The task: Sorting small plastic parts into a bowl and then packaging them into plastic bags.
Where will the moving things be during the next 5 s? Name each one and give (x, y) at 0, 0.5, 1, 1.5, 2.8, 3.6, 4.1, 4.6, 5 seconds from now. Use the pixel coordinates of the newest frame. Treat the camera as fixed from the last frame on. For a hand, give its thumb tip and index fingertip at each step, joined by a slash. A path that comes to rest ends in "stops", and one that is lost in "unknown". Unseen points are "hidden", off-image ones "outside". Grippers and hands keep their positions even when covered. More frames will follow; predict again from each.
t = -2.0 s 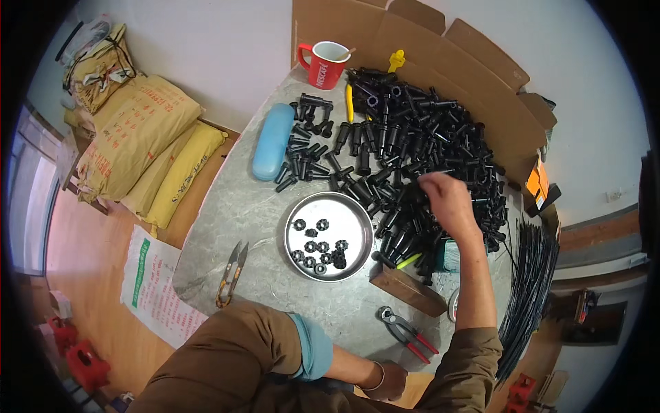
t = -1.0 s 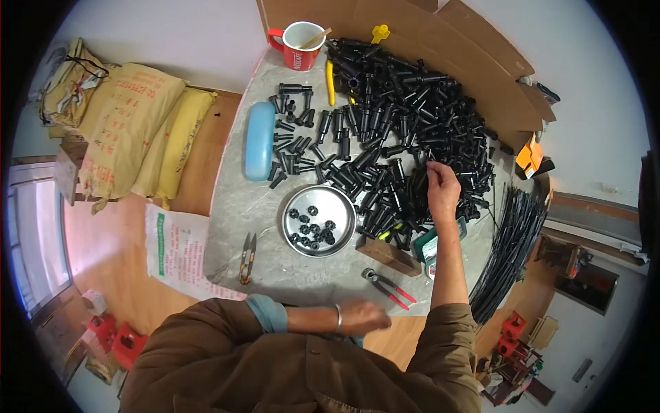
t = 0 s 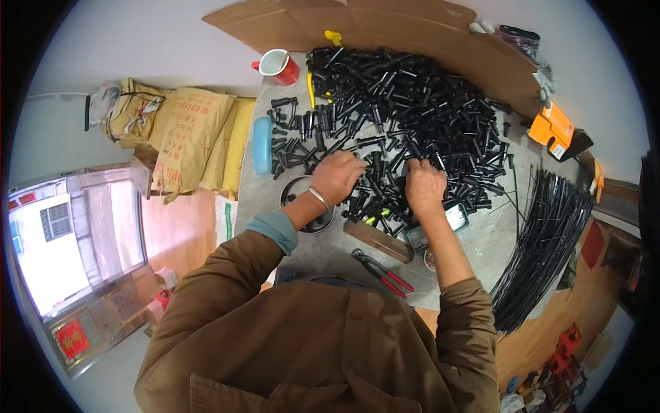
left hand: (360, 173)/(362, 167) (329, 200)/(332, 196) (419, 184)/(434, 171) (382, 201)/(395, 186) (352, 260)/(359, 255) (361, 235)/(368, 232) (356, 240)/(361, 237) (369, 175)/(375, 159) (370, 171)/(377, 153)
right hand: (412, 172)/(414, 168) (449, 178)/(443, 182) (472, 178)/(470, 170) (416, 204)/(413, 185) (333, 194)/(334, 185) (437, 153)/(441, 150) (370, 168)/(374, 161) (389, 137)/(389, 119) (423, 168)/(422, 157)

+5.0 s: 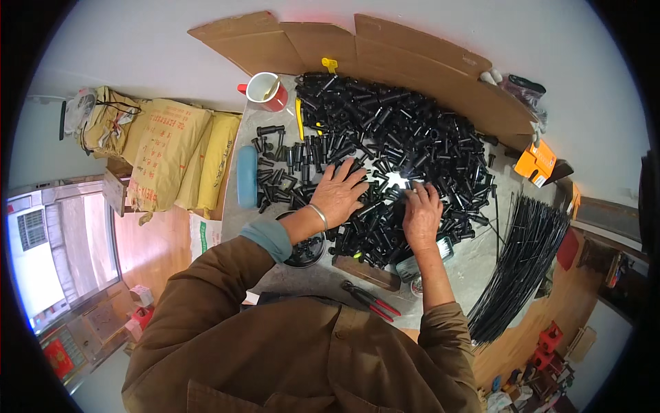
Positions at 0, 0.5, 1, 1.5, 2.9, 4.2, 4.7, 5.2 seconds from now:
pile of black plastic tube parts: (387, 153) (384, 156) (383, 156) (382, 160) (374, 156) (373, 154) (371, 160) (365, 157)
left hand: (359, 205)/(365, 186) (346, 204)/(348, 194) (356, 207)/(359, 200) (329, 145)/(330, 140) (321, 155)/(321, 148) (315, 136)/(313, 125) (340, 167)/(340, 153) (297, 131)/(297, 128)
right hand: (410, 201)/(410, 190) (411, 183)/(414, 165) (386, 172)/(384, 165) (350, 153)/(349, 146) (362, 162)/(364, 151) (354, 199)/(350, 183) (345, 132)/(337, 118) (383, 182)/(379, 169)

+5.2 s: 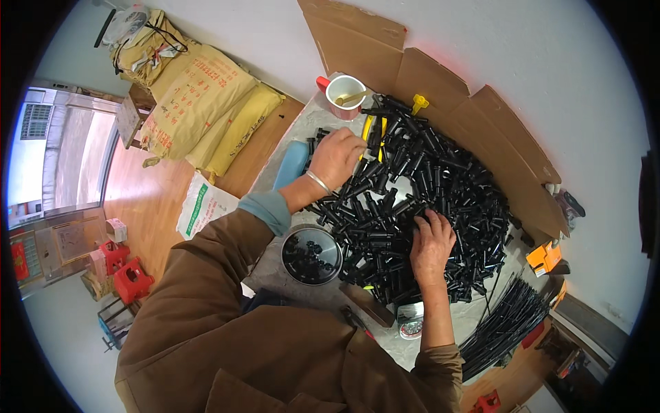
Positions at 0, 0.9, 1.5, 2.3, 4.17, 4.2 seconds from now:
pile of black plastic tube parts: (412, 201) (422, 204) (419, 204) (418, 204) (422, 207) (424, 208)
left hand: (362, 151)/(362, 148) (391, 172)/(397, 168) (394, 174)/(400, 172) (396, 206)/(397, 204) (411, 192)/(413, 205) (411, 192)/(412, 205)
right hand: (419, 230)/(420, 217) (444, 234)/(447, 225) (436, 229)/(435, 219) (434, 223)/(433, 219) (447, 203)/(455, 191) (454, 199)/(463, 186)

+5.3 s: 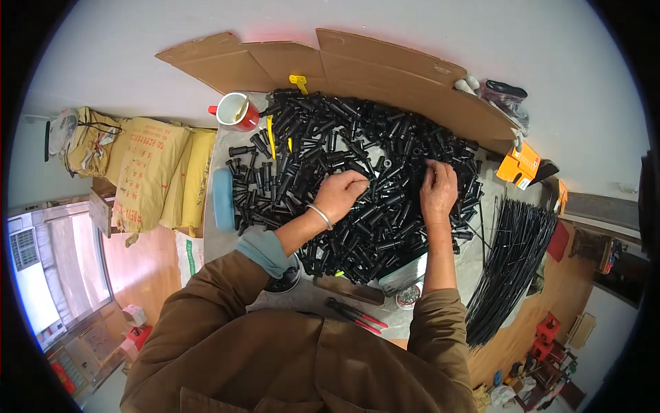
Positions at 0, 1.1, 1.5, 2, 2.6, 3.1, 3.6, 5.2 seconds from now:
pile of black plastic tube parts: (359, 176) (358, 178) (361, 178) (361, 178) (362, 180) (367, 181) (375, 185) (376, 186)
small black plastic ring nut: hidden hidden (432, 163) (430, 160) (440, 198) hidden hidden hidden
left hand: (365, 182)/(367, 181) (358, 185)/(355, 188) (265, 272)/(265, 261) (270, 267)/(269, 252) (374, 181)/(377, 179) (399, 185)/(409, 173) (376, 191)/(382, 181) (428, 178)/(433, 154)
right hand: (429, 170)/(428, 164) (417, 157)/(424, 146) (424, 165)/(433, 158) (424, 157)/(432, 160) (449, 192)/(442, 188) (415, 196)/(416, 193) (467, 194)/(470, 188) (449, 149)/(449, 149)

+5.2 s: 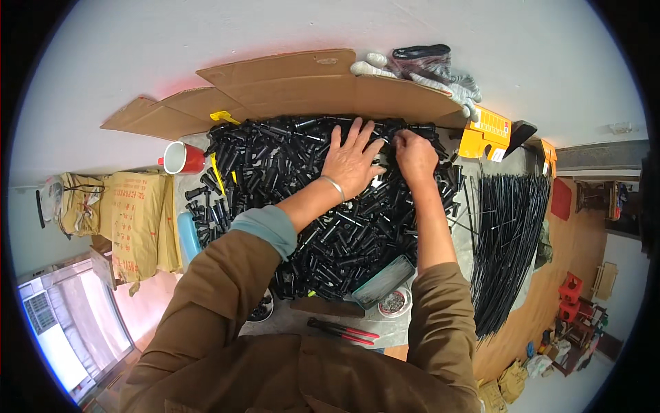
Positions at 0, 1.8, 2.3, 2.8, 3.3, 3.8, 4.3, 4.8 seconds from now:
pile of black plastic tube parts: (330, 196) (311, 191) (308, 191) (308, 191) (305, 190) (307, 193) (309, 194) (315, 189)
left hand: (381, 175)/(381, 148) (364, 301)/(380, 291) (314, 182)/(308, 161) (308, 178)/(299, 153) (320, 216)/(315, 192) (330, 225)/(328, 205) (293, 160)/(290, 147) (291, 155)/(285, 137)
right hand: (400, 137)/(403, 137) (261, 247)/(260, 242) (334, 153)/(331, 146) (329, 146)/(324, 138) (336, 146)/(328, 141) (299, 150)/(297, 142) (332, 163)/(331, 159) (320, 142)/(318, 130)

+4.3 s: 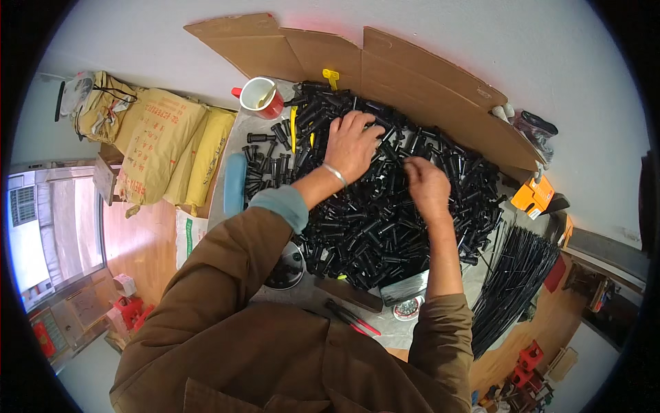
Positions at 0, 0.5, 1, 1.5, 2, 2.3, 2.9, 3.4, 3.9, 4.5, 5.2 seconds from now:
pile of black plastic tube parts: (382, 186) (387, 183) (385, 182) (376, 187) (375, 187) (376, 187) (395, 192) (396, 197) (386, 194) (392, 199) (384, 197)
small black plastic ring nut: hidden hidden hidden hidden hidden hidden hidden hidden (484, 212) (470, 240) hidden
left hand: (383, 149)/(386, 137) (381, 143)/(382, 125) (387, 191)/(389, 172) (362, 167)/(354, 132) (357, 156)/(352, 129) (384, 200)/(393, 167) (394, 180)/(406, 159) (427, 215)/(437, 208) (399, 213)/(418, 195) (370, 166)/(382, 149) (257, 237)/(258, 229)
right hand: (413, 167)/(412, 163) (408, 143)/(409, 131) (393, 135)/(391, 123) (435, 148)/(441, 138) (429, 157)/(437, 147) (461, 170)/(469, 162) (424, 173)/(433, 169) (487, 218)/(488, 219) (481, 210)/(484, 211) (478, 239)/(468, 229) (278, 269)/(277, 260)

